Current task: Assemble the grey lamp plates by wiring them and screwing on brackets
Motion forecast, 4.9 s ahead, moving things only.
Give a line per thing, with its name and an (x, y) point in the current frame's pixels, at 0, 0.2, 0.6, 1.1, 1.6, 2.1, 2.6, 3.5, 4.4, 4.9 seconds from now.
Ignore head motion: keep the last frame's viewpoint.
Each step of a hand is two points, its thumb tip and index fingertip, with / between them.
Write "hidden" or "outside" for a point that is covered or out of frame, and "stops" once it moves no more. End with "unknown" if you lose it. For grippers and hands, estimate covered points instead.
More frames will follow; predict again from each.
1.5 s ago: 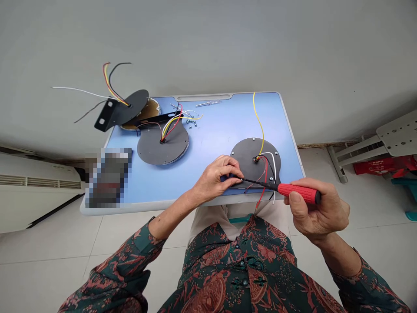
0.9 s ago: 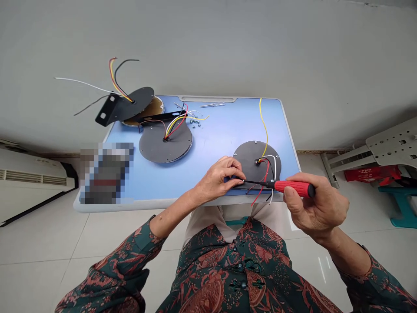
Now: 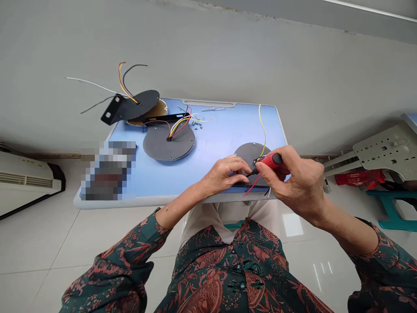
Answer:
red-handled screwdriver: (265, 164) (263, 161) (262, 159) (260, 162) (262, 163) (264, 163) (265, 166) (254, 169) (263, 165) (261, 158)
left hand: (250, 178)/(250, 177) (251, 175)/(248, 177) (247, 173)/(249, 177) (246, 173)/(249, 178) (248, 174)/(247, 177) (245, 171)/(251, 176) (242, 170)/(248, 173) (232, 183)/(236, 187) (240, 187)/(242, 193) (239, 187)/(242, 193)
right hand: (259, 163)/(269, 169) (258, 160)/(263, 156) (245, 154)/(271, 156) (256, 148)/(281, 163) (249, 156)/(266, 158) (263, 154)/(276, 158) (259, 159)/(279, 171) (268, 164)/(269, 166) (266, 164)/(274, 165) (252, 157)/(269, 157)

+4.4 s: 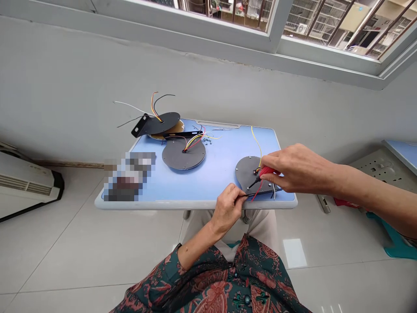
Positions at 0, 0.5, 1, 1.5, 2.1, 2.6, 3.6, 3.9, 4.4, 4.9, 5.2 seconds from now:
red-handled screwdriver: (264, 172) (262, 167) (259, 178) (306, 157) (289, 153) (278, 150) (259, 172) (267, 164) (260, 170) stops
grey lamp plate with wires and bracket: (255, 174) (254, 175) (255, 173) (260, 172) (263, 136) stops
grey lamp plate with wires and bracket: (184, 152) (184, 152) (184, 152) (184, 152) (184, 152) (186, 151) (217, 175) stops
left hand: (243, 195)/(245, 200) (242, 195)/(245, 200) (241, 194)/(244, 200) (239, 190)/(242, 196) (260, 149)/(259, 150) (171, 143)/(169, 136) (201, 175)/(197, 166) (200, 176)/(196, 166) (201, 176)/(197, 165) (201, 175)/(197, 160) (201, 175)/(198, 159)
right hand: (266, 172)/(273, 174) (255, 167)/(269, 168) (266, 172)/(274, 179) (315, 153)/(305, 162) unknown

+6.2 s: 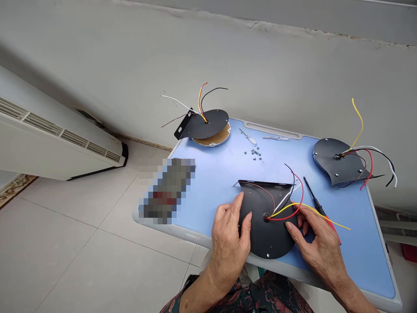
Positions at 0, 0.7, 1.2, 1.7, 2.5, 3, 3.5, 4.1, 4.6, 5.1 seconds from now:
left hand: (246, 213)/(245, 194) (246, 214)/(245, 197) (246, 212)/(245, 195) (247, 212)/(248, 196) (248, 216)/(251, 197) (246, 216)/(252, 197) (262, 248)/(251, 208) (258, 252)/(254, 214) (256, 250)/(254, 212) (256, 246)/(255, 211)
right hand: (289, 220)/(293, 208) (288, 222)/(291, 212) (287, 223)/(290, 212) (287, 224)/(290, 213) (289, 228)/(290, 213) (318, 248)/(305, 241) (266, 199)/(257, 195) (274, 194)/(259, 195) (273, 190)/(262, 198) (274, 191)/(264, 191)

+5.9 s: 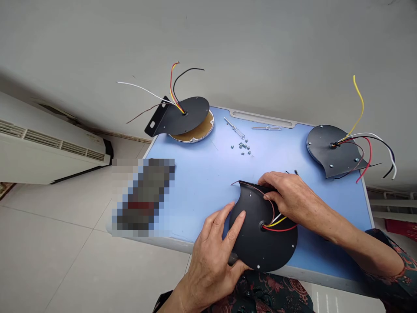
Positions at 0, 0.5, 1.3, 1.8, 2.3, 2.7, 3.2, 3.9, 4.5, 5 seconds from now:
left hand: (247, 248)/(243, 213) (244, 250)/(247, 214) (244, 248)/(244, 213) (251, 249)/(239, 208) (253, 254)/(236, 217) (256, 263)/(240, 220) (261, 264)/(255, 228) (258, 261)/(259, 236) (258, 262)/(261, 241) (278, 278)/(294, 271)
right hand: (268, 193)/(260, 191) (267, 193)/(263, 194) (269, 195)/(268, 196) (270, 194)/(265, 193) (272, 193)/(270, 189) (277, 194)/(271, 185) (304, 200)/(292, 194) (295, 196)/(286, 193) (292, 196)/(281, 190) (294, 197)/(285, 200)

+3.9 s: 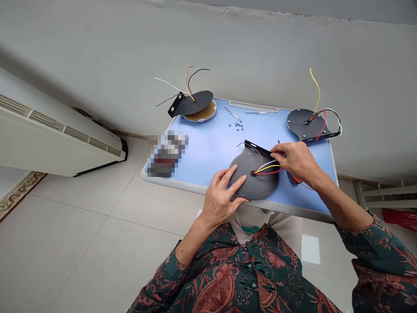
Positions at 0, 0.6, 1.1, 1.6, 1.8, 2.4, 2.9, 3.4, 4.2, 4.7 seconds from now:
left hand: (247, 197)/(246, 176) (246, 196)/(247, 175) (260, 206)/(270, 195) (253, 201)/(266, 194) (252, 201)/(266, 194) (256, 201)/(261, 181) (265, 200)/(256, 175) (260, 196)/(249, 174) (261, 194)/(249, 174) (257, 194)/(246, 174)
right hand: (274, 153)/(269, 155) (272, 154)/(266, 153) (273, 154)/(268, 160) (274, 154)/(269, 161) (273, 154)/(267, 158) (287, 199)/(278, 197) (275, 190)/(275, 191) (278, 189)/(269, 174) (277, 195)/(264, 177) (276, 195)/(263, 183)

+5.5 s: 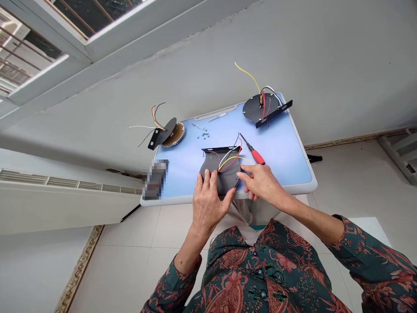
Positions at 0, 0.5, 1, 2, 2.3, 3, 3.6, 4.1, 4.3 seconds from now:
left hand: (232, 189)/(217, 170) (233, 188)/(217, 172) (235, 190)/(231, 177) (235, 190)/(233, 178) (234, 190)/(232, 177) (234, 192)/(234, 179) (232, 193)/(235, 180) (236, 197)/(208, 157) (235, 193)/(211, 158)
right hand: (237, 175)/(233, 175) (238, 174)/(239, 168) stops

